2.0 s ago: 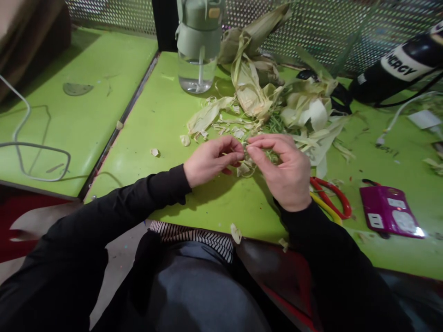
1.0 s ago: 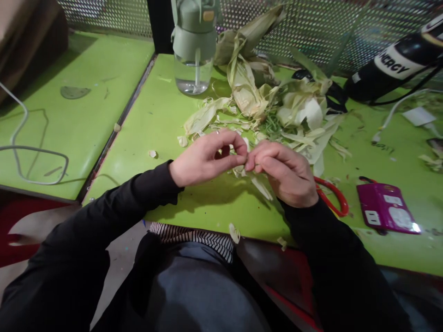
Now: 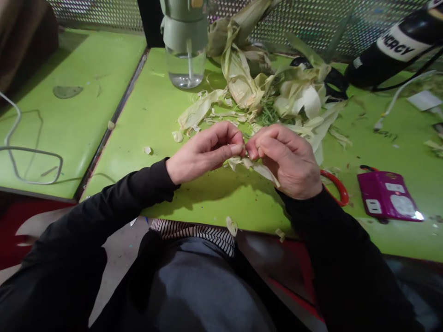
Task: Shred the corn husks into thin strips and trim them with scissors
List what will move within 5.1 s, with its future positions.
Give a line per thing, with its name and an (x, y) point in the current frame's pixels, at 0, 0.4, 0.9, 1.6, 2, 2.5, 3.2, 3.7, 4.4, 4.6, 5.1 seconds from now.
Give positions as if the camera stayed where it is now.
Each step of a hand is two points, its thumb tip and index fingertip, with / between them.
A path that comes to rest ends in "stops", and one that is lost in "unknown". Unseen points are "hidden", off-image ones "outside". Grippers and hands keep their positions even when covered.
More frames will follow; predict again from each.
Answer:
small knotted corn husk strip: (247, 163) (239, 160) (235, 167) (239, 166) (236, 164) (235, 142) (241, 155) (241, 157) (230, 153) (220, 156) (251, 145)
left hand: (249, 149)/(239, 148) (237, 143)/(234, 145) (233, 152)/(229, 146) (244, 152)/(233, 143) (244, 154)/(228, 147) (239, 146)/(226, 135) (236, 145)/(239, 140) (233, 143)/(243, 135) (231, 134)/(225, 116) (230, 138)/(222, 122) (247, 148)/(246, 145)
right hand: (263, 135)/(259, 158) (252, 134)/(249, 154) (252, 132)/(254, 147) (241, 150)/(243, 149) (241, 146)/(240, 153) (237, 149)/(238, 144) (240, 141)/(234, 148) (238, 146)/(238, 149) (243, 153)/(241, 159) (234, 159)/(230, 164) (263, 125)/(256, 128)

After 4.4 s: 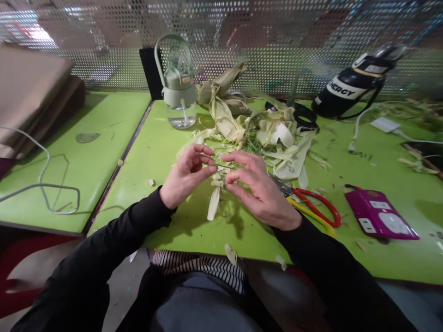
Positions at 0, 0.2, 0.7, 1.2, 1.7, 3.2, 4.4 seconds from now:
small knotted corn husk strip: (218, 184) (210, 187) (235, 175) (230, 189) (228, 190) (225, 175) (218, 171)
scissors with red and yellow handles: (297, 197) (297, 197) (297, 197) (297, 197) (297, 197) hidden (250, 186)
left hand: (217, 168)/(211, 155) (217, 171)/(209, 159) (233, 178)/(233, 175) (241, 191)/(229, 181) (241, 201)/(226, 194) (231, 176)/(218, 166) (221, 170)/(215, 171)
right hand: (229, 183)/(228, 189) (222, 188)/(219, 193) (241, 161)/(237, 162) (235, 190)/(239, 183) (243, 169)/(238, 170) unknown

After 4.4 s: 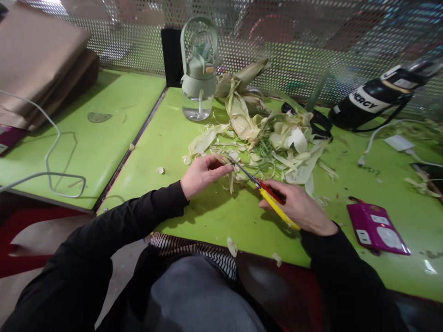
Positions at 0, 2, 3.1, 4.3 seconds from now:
small knotted corn husk strip: (230, 168) (211, 147) (217, 152) (227, 156)
scissors with red and yellow handles: (262, 186) (265, 189) (272, 204) (287, 189)
left hand: (233, 167)/(227, 167) (223, 149)/(214, 143) (229, 154)/(228, 146) (233, 159)/(224, 155)
right hand: (250, 196)/(258, 195) (261, 204)/(250, 196) (287, 220)/(255, 217) (300, 209)/(265, 206)

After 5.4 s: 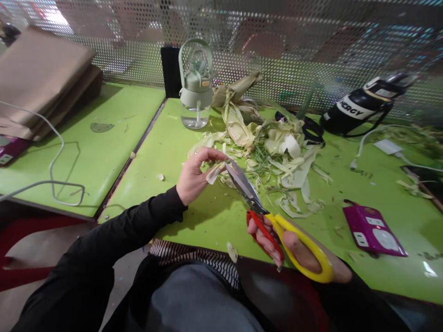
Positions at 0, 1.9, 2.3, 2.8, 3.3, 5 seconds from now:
small knotted corn husk strip: (219, 168) (221, 159) (218, 157) (220, 158) (220, 159) (228, 168)
scissors with red and yellow handles: (263, 214) (280, 197) (262, 202) (266, 207) (252, 202) hidden
left hand: (229, 165)/(224, 159) (227, 163)/(222, 155) (227, 162)/(226, 145) (231, 164)/(228, 152) (232, 164)/(220, 160) (232, 164)/(225, 168)
right hand: (288, 234)/(249, 232) (261, 216)/(262, 200) (266, 220)/(244, 210) (280, 231)/(247, 220) (241, 222)/(241, 210) unknown

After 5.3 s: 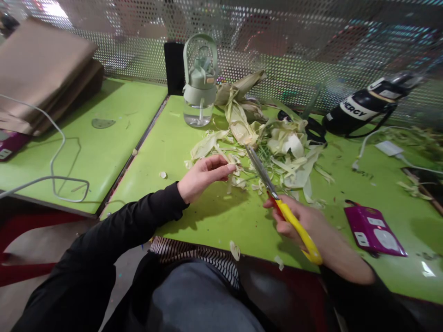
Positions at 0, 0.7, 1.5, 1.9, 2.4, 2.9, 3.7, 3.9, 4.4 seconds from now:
small knotted corn husk strip: (233, 170) (232, 172) (240, 180) (240, 188) (238, 188) (235, 175) (231, 165) stops
scissors with red and yellow handles: (276, 198) (292, 201) (309, 204) (309, 208) (309, 207) (292, 212) (265, 219) (265, 216) (266, 215)
left hand: (237, 166)/(230, 170) (238, 171)/(229, 154) (244, 187)/(240, 177) (243, 198)/(241, 187) (244, 198)/(239, 187) (239, 175)/(231, 169) (233, 166)/(232, 158) (234, 166)/(231, 158) (233, 168)/(234, 160)

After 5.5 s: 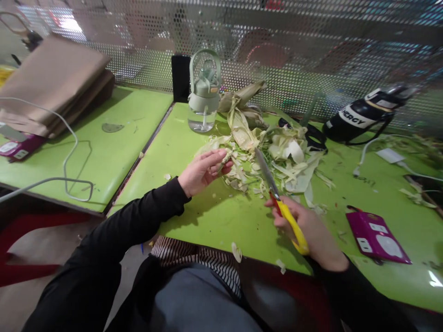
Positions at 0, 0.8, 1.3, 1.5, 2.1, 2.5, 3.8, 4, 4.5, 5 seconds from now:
small knotted corn husk strip: (226, 157) (238, 167) (240, 175) (240, 178) (241, 183) (240, 184) (242, 199) (244, 197) (242, 180) (240, 185)
left hand: (226, 154)/(226, 152) (242, 171)/(240, 171) (243, 180)/(236, 172) (241, 179)/(236, 174) (239, 182)/(235, 180) (240, 185)/(236, 185) (247, 188)/(246, 185) (250, 195)/(252, 180) (244, 185)/(238, 170) (240, 185)/(232, 186)
right hand: (263, 213)/(266, 209) (247, 181)/(241, 173) (249, 177)/(246, 185) (246, 179)/(243, 181) (242, 183)/(241, 180) (243, 183)/(242, 182) (249, 193)/(246, 192) (250, 190)/(245, 188) (242, 186)/(244, 182) (241, 185)/(242, 180)

